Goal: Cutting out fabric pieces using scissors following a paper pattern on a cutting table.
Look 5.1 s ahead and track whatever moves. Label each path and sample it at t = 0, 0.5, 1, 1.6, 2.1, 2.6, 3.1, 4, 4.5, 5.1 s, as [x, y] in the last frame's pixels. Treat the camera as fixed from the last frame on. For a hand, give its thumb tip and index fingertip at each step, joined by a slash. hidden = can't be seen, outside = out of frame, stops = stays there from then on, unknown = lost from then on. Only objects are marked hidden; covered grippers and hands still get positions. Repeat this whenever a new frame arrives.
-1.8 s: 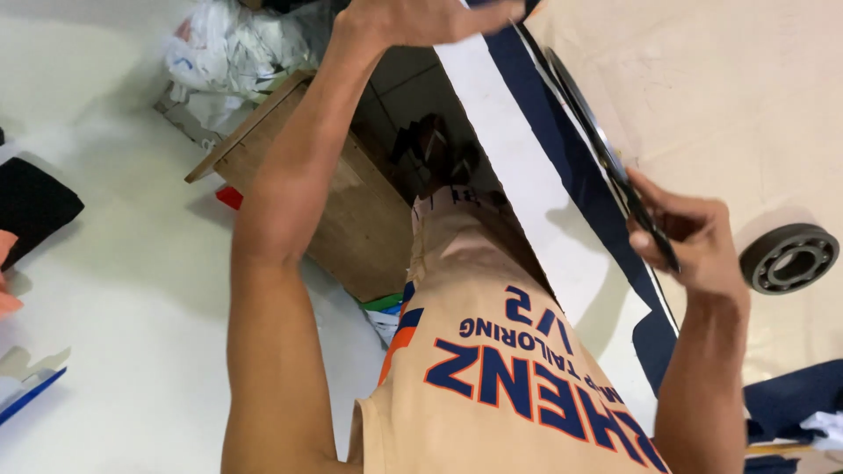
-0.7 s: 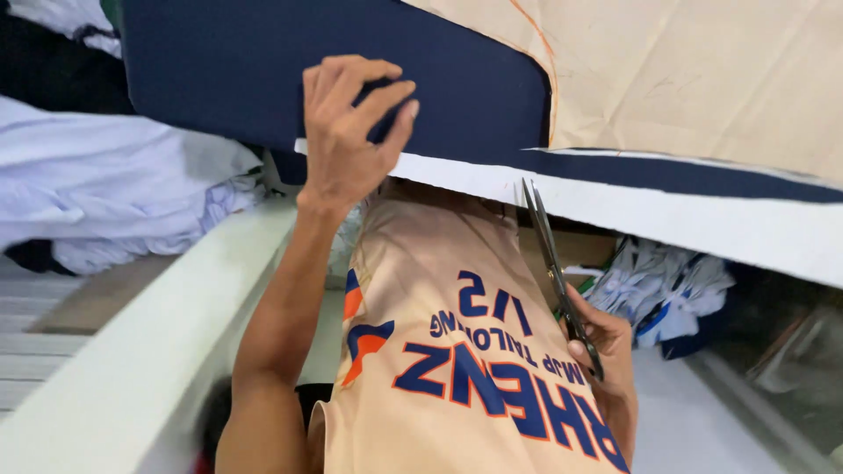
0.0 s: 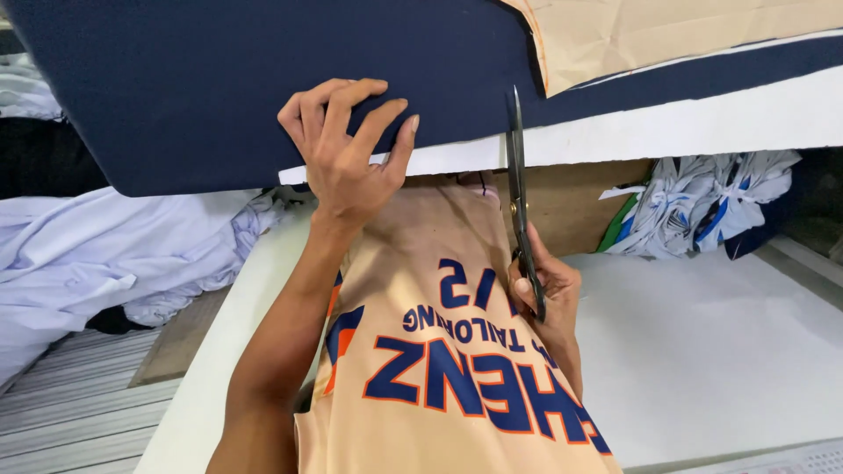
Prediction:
black tailor's scissors: [522, 208] [521, 213] [522, 204] [529, 188] [536, 176] [546, 163] [562, 142] [591, 113] [597, 102] [590, 107]
tan paper pattern: [698, 29] [698, 29] [698, 29] [698, 29] [698, 29] [698, 29] [698, 29] [698, 29] outside outside
left hand: [409, 108]/[402, 109] [424, 113]/[403, 108] [428, 113]/[404, 105] [429, 112]/[405, 103] [428, 113]/[407, 104] [426, 116]/[405, 106] [424, 118]/[404, 110] outside/[268, 6] unknown
right hand: [517, 282]/[531, 224] [522, 289]/[531, 230] [518, 281]/[533, 224] [529, 268]/[541, 207] [545, 258]/[551, 195] [562, 243]/[565, 180] [591, 222]/[585, 157] [647, 190]/[621, 125] [655, 173]/[625, 112] [653, 168]/[619, 103]

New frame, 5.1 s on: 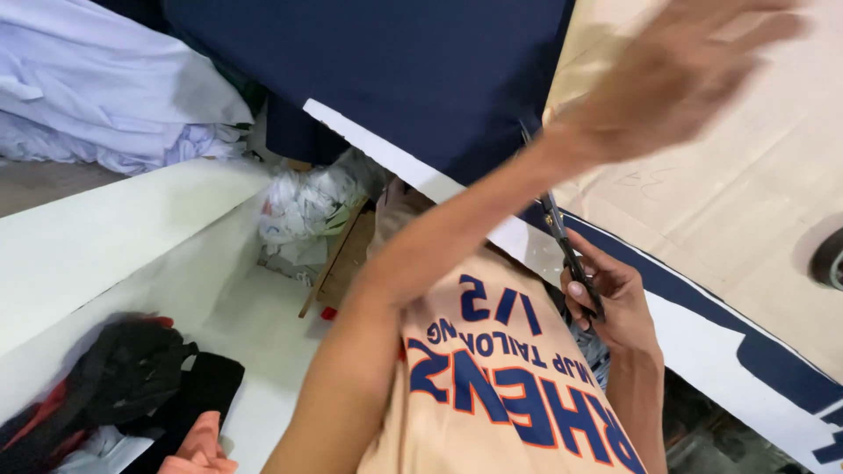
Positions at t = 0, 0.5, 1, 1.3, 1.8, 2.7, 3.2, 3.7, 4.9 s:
black tailor's scissors: [555, 221] [550, 213] [544, 210] [553, 207] [557, 193] [553, 157] [544, 136] [536, 118] [513, 68]
tan paper pattern: [738, 178] [752, 142] stops
left hand: [747, 58]/[780, 20] [470, 132]/[447, 88] [464, 163]/[438, 107] [464, 163]/[439, 106] [462, 161]/[438, 102] stops
right hand: [570, 288]/[572, 232] [569, 284]/[565, 226] [555, 281]/[556, 226] [564, 277]/[566, 223] [574, 262]/[573, 207] [574, 229]/[569, 172] [567, 209]/[562, 151] [557, 189]/[552, 130] [535, 149]/[533, 90]

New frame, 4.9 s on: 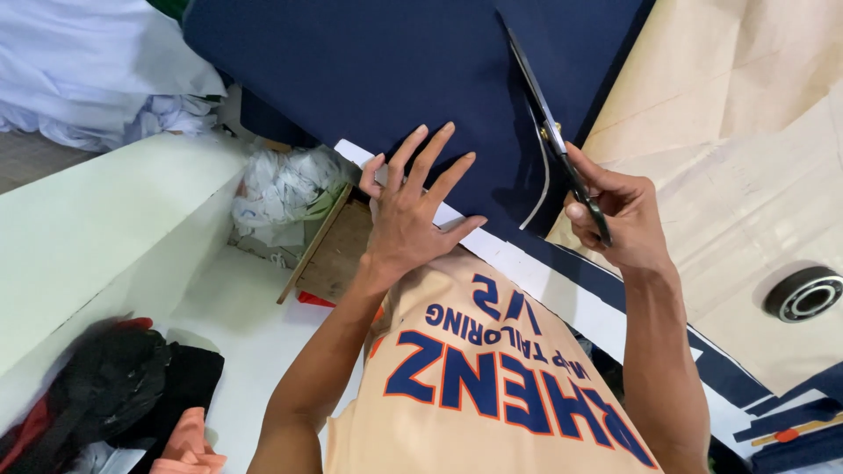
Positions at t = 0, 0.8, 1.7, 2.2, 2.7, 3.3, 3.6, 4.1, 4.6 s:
black tailor's scissors: [552, 132] [541, 92] [523, 50] [515, 36] [508, 29] [533, 123] [576, 210] [465, 188] [463, 62]
navy blue fabric piece: [382, 59] [382, 59] [382, 59] [382, 59] [382, 59] [362, 26] [367, 10] outside outside
left hand: [490, 214]/[474, 156] [489, 212]/[473, 154] [485, 211]/[472, 153] [484, 209]/[471, 157] [485, 211]/[470, 160] [474, 172]/[458, 163] unknown
right hand: [567, 213]/[569, 154] [558, 176]/[560, 114] [541, 141]/[541, 77] [529, 125]/[532, 55] [527, 116]/[527, 49] [538, 201]/[553, 148] [560, 283]/[586, 223] [439, 251]/[475, 204] [443, 152]/[484, 79]

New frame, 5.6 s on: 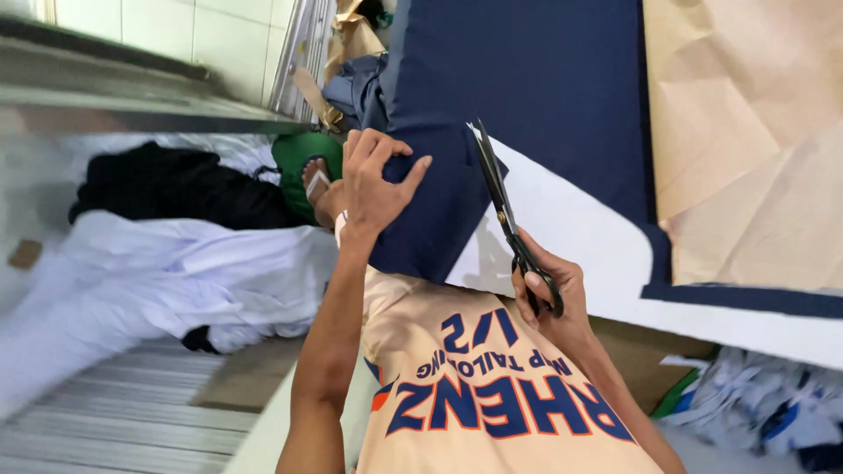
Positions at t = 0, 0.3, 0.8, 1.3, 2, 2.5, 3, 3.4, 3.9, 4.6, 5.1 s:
black tailor's scissors: [506, 217] [466, 217] [429, 199] [422, 195] [428, 184] [436, 171] [445, 152] [454, 135] [464, 116] [489, 80] [496, 48]
navy blue fabric piece: [432, 184] [422, 169] [413, 152] [407, 139] [409, 129] [406, 122] [408, 117] [409, 116] [407, 114] [411, 106] [414, 111]
left hand: [424, 156]/[409, 152] [419, 146]/[410, 135] [409, 133]/[406, 140] [404, 132]/[406, 139] [401, 132]/[402, 140] [400, 129]/[400, 139] [401, 130]/[402, 139] [400, 128]/[400, 139] [399, 126]/[394, 142] [400, 125]/[393, 140] [405, 140]/[410, 139]
right hand: [524, 275]/[519, 231] [461, 276]/[472, 237] [398, 247]/[426, 219] [377, 240]/[414, 218] [385, 226]/[418, 204] [395, 216]/[429, 195] [406, 197]/[440, 176] [415, 182]/[447, 161] [429, 161]/[459, 140] [457, 125]/[485, 105] [464, 89]/[495, 71]

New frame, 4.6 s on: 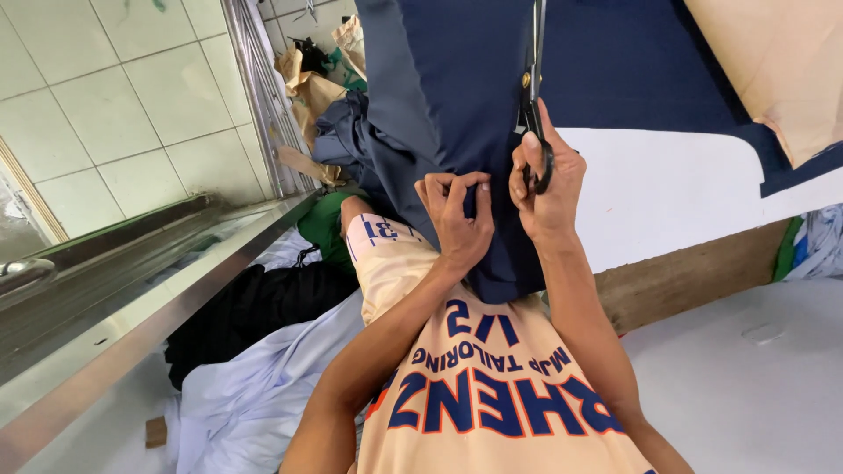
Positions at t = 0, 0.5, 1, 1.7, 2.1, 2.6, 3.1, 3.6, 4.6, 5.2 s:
black tailor's scissors: [532, 80] [531, 49] [532, 22] outside outside outside [549, 45] [708, 191] outside outside
navy blue fabric piece: [474, 147] [469, 147] [466, 147] [469, 146] [466, 145] [467, 144] [477, 154] [443, 176] outside hidden
tan paper pattern: [781, 63] [781, 63] [781, 63] [781, 63] [781, 63] [781, 63] [781, 63] [781, 63] [781, 63] outside
left hand: [477, 171]/[481, 189] [479, 179]/[483, 176] [479, 179]/[483, 176] [479, 179]/[483, 175] [479, 180]/[483, 176] [480, 180]/[483, 176] [465, 176]/[434, 160] [396, 172]/[403, 173] [377, 125]/[370, 110] outside
right hand: [523, 139]/[535, 104] [521, 105]/[533, 69] [526, 78]/[538, 41] [544, 28]/[539, 1] [545, 6]/outside outside [538, 116]/[561, 64] [675, 270]/[708, 216] outside outside

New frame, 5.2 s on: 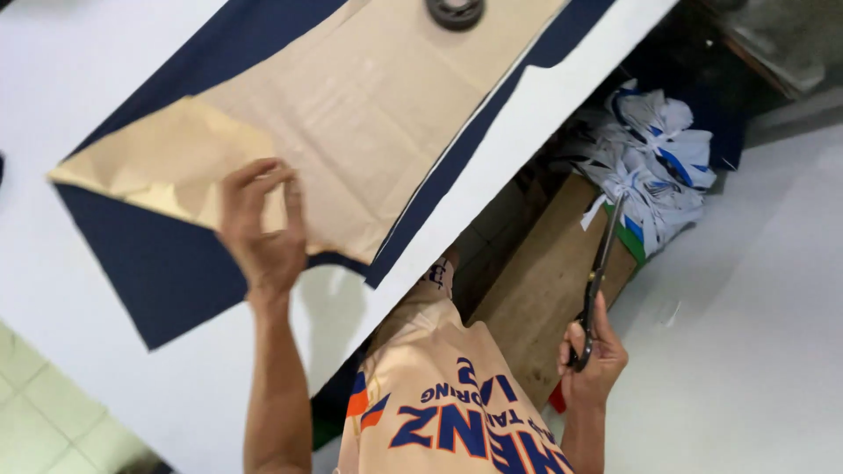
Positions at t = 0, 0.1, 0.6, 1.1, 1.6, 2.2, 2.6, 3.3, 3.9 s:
black tailor's scissors: [595, 276] [606, 277] [669, 136] outside outside outside outside outside outside
left hand: [293, 183]/[294, 179] [392, 161]/[394, 154] [546, 42]/[547, 31] outside outside outside outside outside outside
right hand: [573, 326]/[602, 296] [587, 322]/[610, 296] [653, 176]/[674, 157] [675, 17]/outside outside outside outside outside outside

